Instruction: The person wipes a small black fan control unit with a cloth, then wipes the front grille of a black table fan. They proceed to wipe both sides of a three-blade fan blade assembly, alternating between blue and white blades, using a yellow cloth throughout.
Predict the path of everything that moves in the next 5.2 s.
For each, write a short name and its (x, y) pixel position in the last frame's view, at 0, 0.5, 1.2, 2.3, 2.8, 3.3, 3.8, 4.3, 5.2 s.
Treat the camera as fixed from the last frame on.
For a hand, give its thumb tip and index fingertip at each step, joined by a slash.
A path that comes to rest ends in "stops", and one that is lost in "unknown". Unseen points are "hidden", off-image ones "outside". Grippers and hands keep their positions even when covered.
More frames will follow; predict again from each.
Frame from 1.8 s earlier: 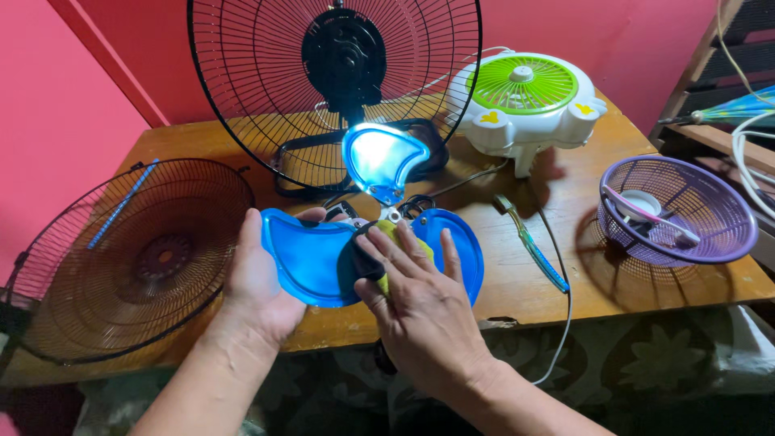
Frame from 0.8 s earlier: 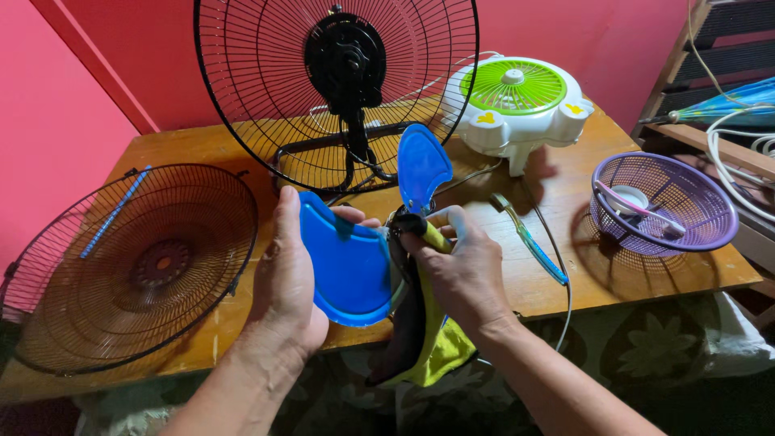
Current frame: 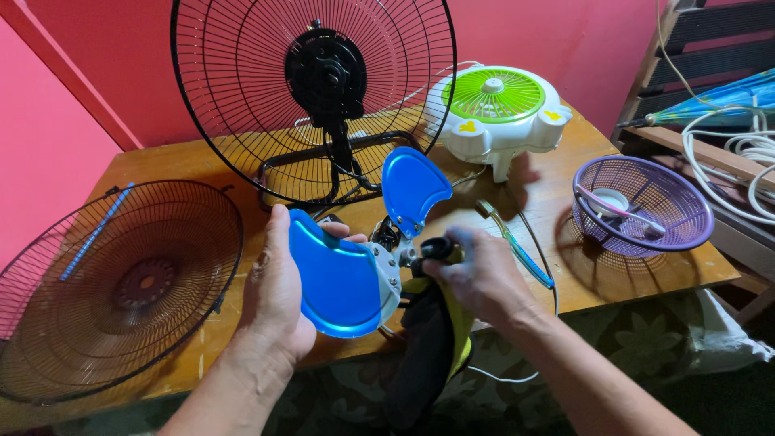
three-blade fan propeller, blue and silver-white: (406, 254) (381, 206) (421, 255) (386, 232) (408, 233) (393, 229) (353, 208) (320, 226) (212, 277)
yellow and black cloth: (434, 329) (477, 332) (458, 213) (527, 283) (553, 236) (534, 241) (358, 235) (319, 283) (257, 369)
left hand: (273, 207)/(337, 231) (227, 200)/(299, 200) (288, 176)/(355, 215) (235, 187)/(294, 213) (377, 298)/(382, 249) (366, 248)/(415, 259) (318, 225)/(368, 221) (265, 248)/(344, 235) (171, 296)/(223, 280)
right hand: (428, 266)/(444, 240) (496, 298)/(498, 306) (445, 198)/(454, 178) (475, 277)/(477, 278) (530, 228)/(519, 226) (557, 111)/(533, 138) (335, 277)/(348, 232) (300, 301)/(292, 260) (190, 347)/(181, 319)

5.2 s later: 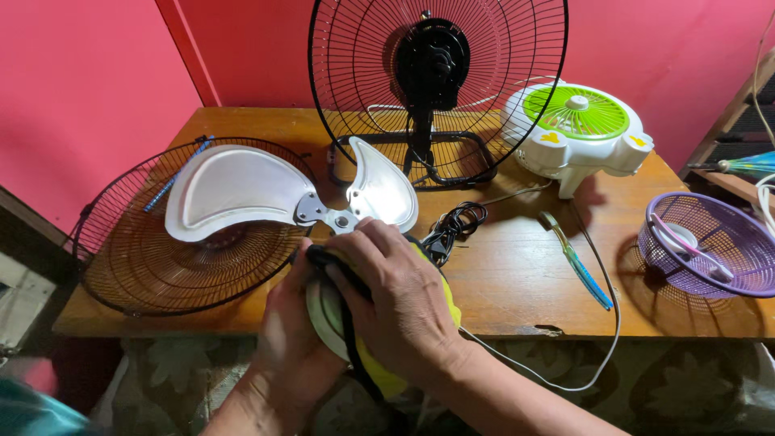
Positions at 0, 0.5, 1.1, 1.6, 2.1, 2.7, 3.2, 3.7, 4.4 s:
three-blade fan propeller, blue and silver-white: (341, 222) (307, 204) (311, 203) (316, 209) (311, 210) (292, 188) (310, 193) (329, 186) (338, 191)
yellow and black cloth: (381, 309) (354, 270) (364, 287) (372, 282) (389, 299) (383, 327) (384, 346) (387, 332) (395, 330)
left hand: (300, 232)/(355, 225) (264, 212)/(338, 203) (265, 206)/(342, 208) (283, 224)/(346, 219) (285, 219)/(342, 213) (262, 196)/(320, 189) (284, 203)/(341, 196) (297, 205)/(354, 198) (312, 206)/(364, 200)
right hand: (326, 277)/(325, 250) (311, 324)/(287, 264) (294, 325)/(288, 265) (318, 298)/(308, 255) (308, 301)/(299, 273) (363, 275)/(360, 253) (358, 247)/(359, 232) (352, 242)/(361, 223) (361, 246)/(365, 219)

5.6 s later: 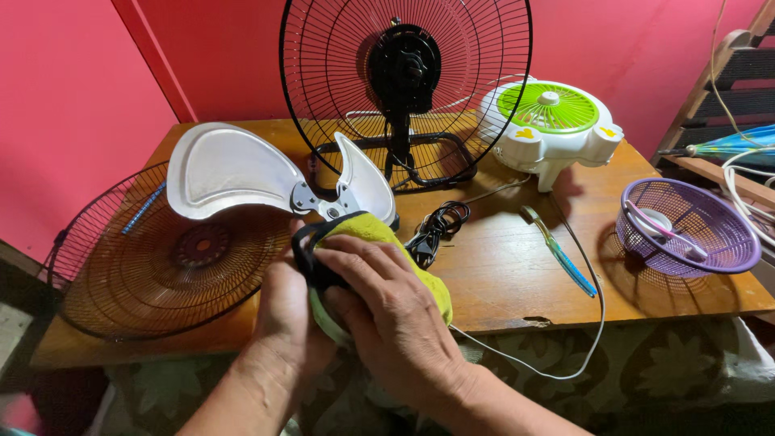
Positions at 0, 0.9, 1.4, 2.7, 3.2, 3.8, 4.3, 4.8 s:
three-blade fan propeller, blue and silver-white: (331, 213) (295, 213) (305, 210) (319, 216) (343, 214) (334, 207) (308, 201) (356, 227)
yellow and black cloth: (369, 260) (399, 359) (398, 358) (396, 352) (378, 319) (391, 276) (391, 286) (440, 253)
left hand: (298, 221)/(341, 228) (277, 217)/(324, 217) (286, 213)/(334, 216) (297, 220)/(347, 222) (302, 218)/(342, 217) (295, 212)/(340, 214) (273, 200)/(335, 208) (354, 265)/(391, 255)
right hand: (334, 290)/(322, 246) (372, 290)/(364, 269) (378, 276)/(376, 256) (375, 266)/(375, 248) (348, 270)/(339, 244) (342, 293)/(327, 255) (347, 330)/(320, 300) (435, 175)/(440, 162)

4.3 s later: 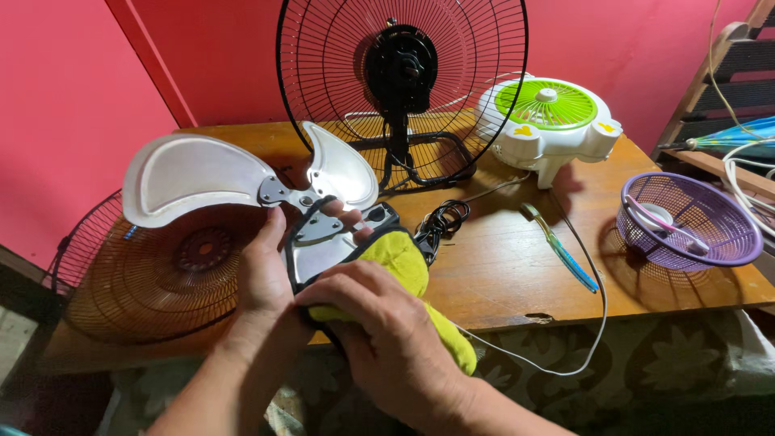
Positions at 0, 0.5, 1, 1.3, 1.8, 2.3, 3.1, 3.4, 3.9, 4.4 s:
three-blade fan propeller, blue and silver-white: (306, 201) (354, 227) (373, 255) (374, 269) (377, 271) (380, 270) (416, 290) (456, 308) (452, 289) (450, 261)
yellow and black cloth: (390, 285) (439, 251) (440, 302) (459, 314) (455, 323) (448, 315) (425, 217) (480, 230) (499, 241) (590, 218)
left hand: (273, 201)/(334, 208) (353, 264)/(390, 254) (351, 296)/(399, 278) (351, 304)/(397, 313) (355, 299)/(398, 316) (357, 294)/(396, 308) (401, 351)/(439, 290) (401, 314)/(425, 272) (363, 219)/(416, 218) (337, 203)/(402, 213)
right hand: (347, 329)/(319, 300) (433, 172)/(437, 159) (406, 221)/(414, 206) (440, 214)/(453, 207) (436, 222)/(447, 214) (426, 232)/(437, 218) (405, 142)/(405, 133) (406, 148)/(419, 149) (384, 175)/(402, 160) (667, 51)/(663, 67)

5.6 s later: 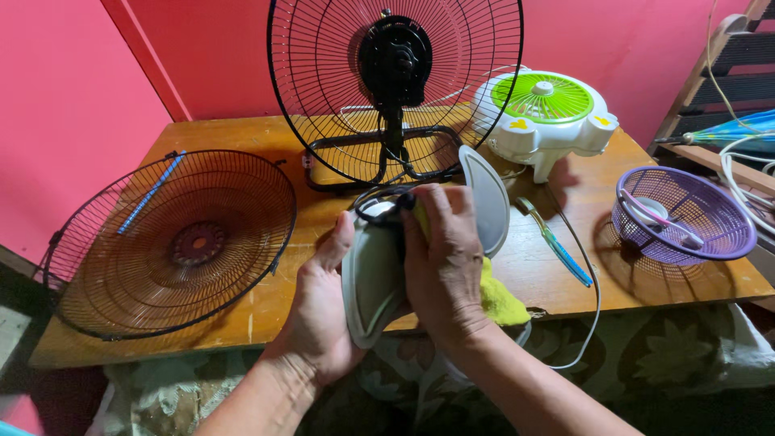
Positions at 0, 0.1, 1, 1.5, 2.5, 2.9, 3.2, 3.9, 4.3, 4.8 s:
three-blade fan propeller, blue and silver-white: (436, 264) (436, 266) (433, 276) (433, 276) (446, 281) (457, 284) (462, 258) (456, 257) stops
yellow and black cloth: (478, 279) (460, 280) (469, 287) (469, 288) (482, 294) (497, 298) (477, 287) (492, 275) (482, 269) (475, 267)
left hand: (333, 224)/(395, 226) (333, 210)/(393, 216) (339, 226)/(394, 227) (341, 232)/(396, 227) (351, 234)/(413, 233) (362, 241)/(422, 244) (344, 213)/(406, 216) (352, 211)/(407, 214) (361, 216)/(403, 212) (360, 207)/(404, 206)
right hand: (407, 209)/(414, 188) (368, 249)/(371, 228) (393, 222)/(407, 209) (397, 220)/(411, 210) (409, 218)/(422, 204) (429, 226)/(435, 206) (392, 282)/(390, 258) (408, 220)/(419, 204) (406, 210)/(417, 195) (391, 220)/(402, 204)

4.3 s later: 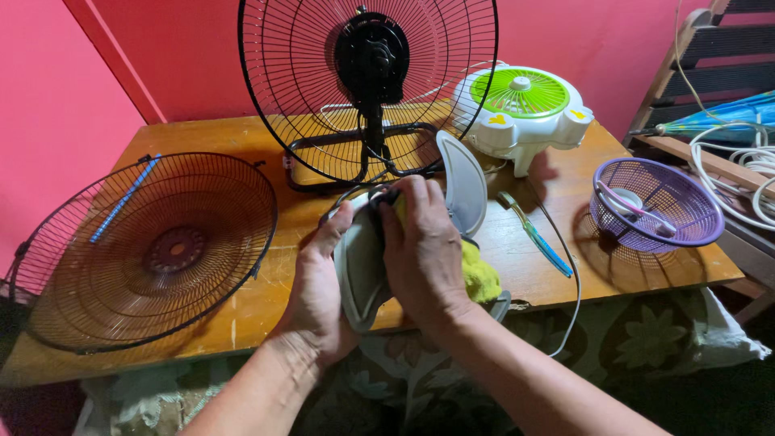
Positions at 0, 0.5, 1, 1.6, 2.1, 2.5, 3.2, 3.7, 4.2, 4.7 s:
three-blade fan propeller, blue and silver-white: (430, 248) (431, 247) (401, 225) (413, 213) (401, 214) (416, 214) (423, 213) (419, 221) (415, 216) (408, 213)
yellow and black cloth: (463, 260) (455, 259) (491, 218) (451, 223) (532, 208) (543, 252) (469, 314) (451, 318) (449, 310) (442, 303)
left hand: (338, 212)/(382, 206) (336, 202)/(382, 200) (263, 190)/(332, 176) (274, 184)/(339, 165) (249, 191)/(318, 172) (270, 186)/(334, 167) (292, 179)/(363, 170) (299, 191)/(356, 168) (286, 188)/(348, 163) (270, 177)/(343, 163)
right hand: (384, 204)/(394, 188) (369, 215)/(379, 198) (496, 161)/(505, 151) (434, 204)/(447, 191) (553, 157)/(560, 150) (492, 192)/(495, 187) (432, 219)/(440, 202) (425, 220)/(435, 210) (422, 215)/(434, 205) (421, 206)/(426, 197)

